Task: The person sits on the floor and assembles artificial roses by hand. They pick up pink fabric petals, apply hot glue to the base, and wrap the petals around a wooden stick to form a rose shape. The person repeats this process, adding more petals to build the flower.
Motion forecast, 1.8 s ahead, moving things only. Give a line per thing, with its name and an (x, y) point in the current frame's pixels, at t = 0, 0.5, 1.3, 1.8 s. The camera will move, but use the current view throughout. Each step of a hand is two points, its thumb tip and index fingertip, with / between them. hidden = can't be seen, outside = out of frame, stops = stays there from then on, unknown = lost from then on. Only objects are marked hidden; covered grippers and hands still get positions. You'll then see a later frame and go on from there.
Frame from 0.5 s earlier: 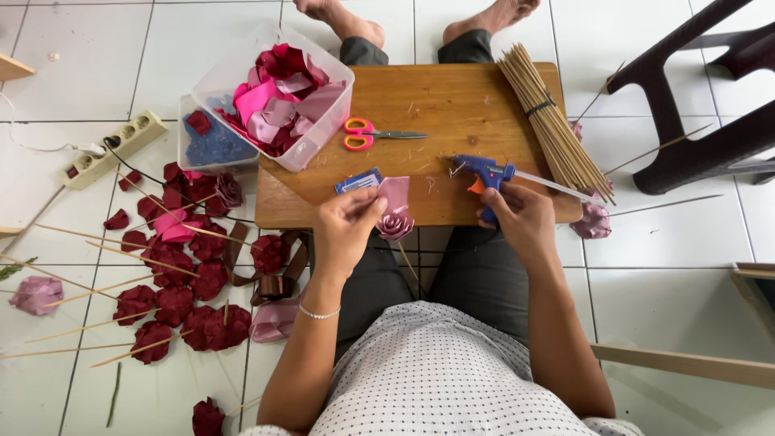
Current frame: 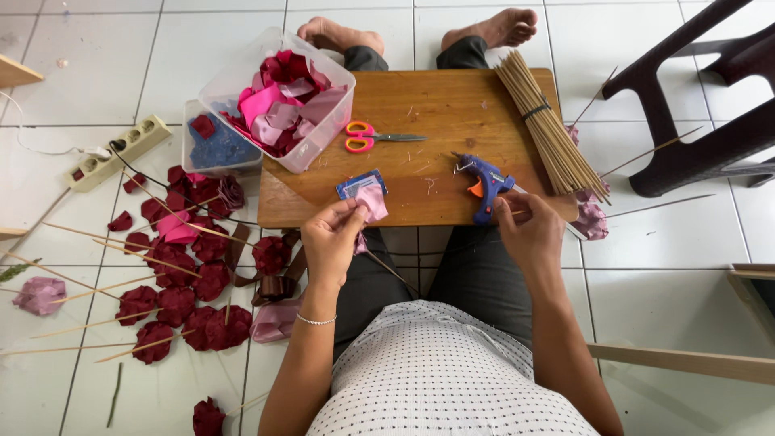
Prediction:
pink fabric petal: (372, 202) (374, 202) (432, 240) (442, 258)
pink fabric rose on a stick: (360, 243) (360, 244) (505, 243) (479, 262)
left hand: (365, 209)/(358, 199) (365, 204)/(359, 196) (412, 238)/(412, 233) (435, 254)/(433, 260)
right hand: (498, 200)/(509, 198) (370, 262)/(371, 246) (479, 252)/(484, 251) (478, 270)/(479, 265)

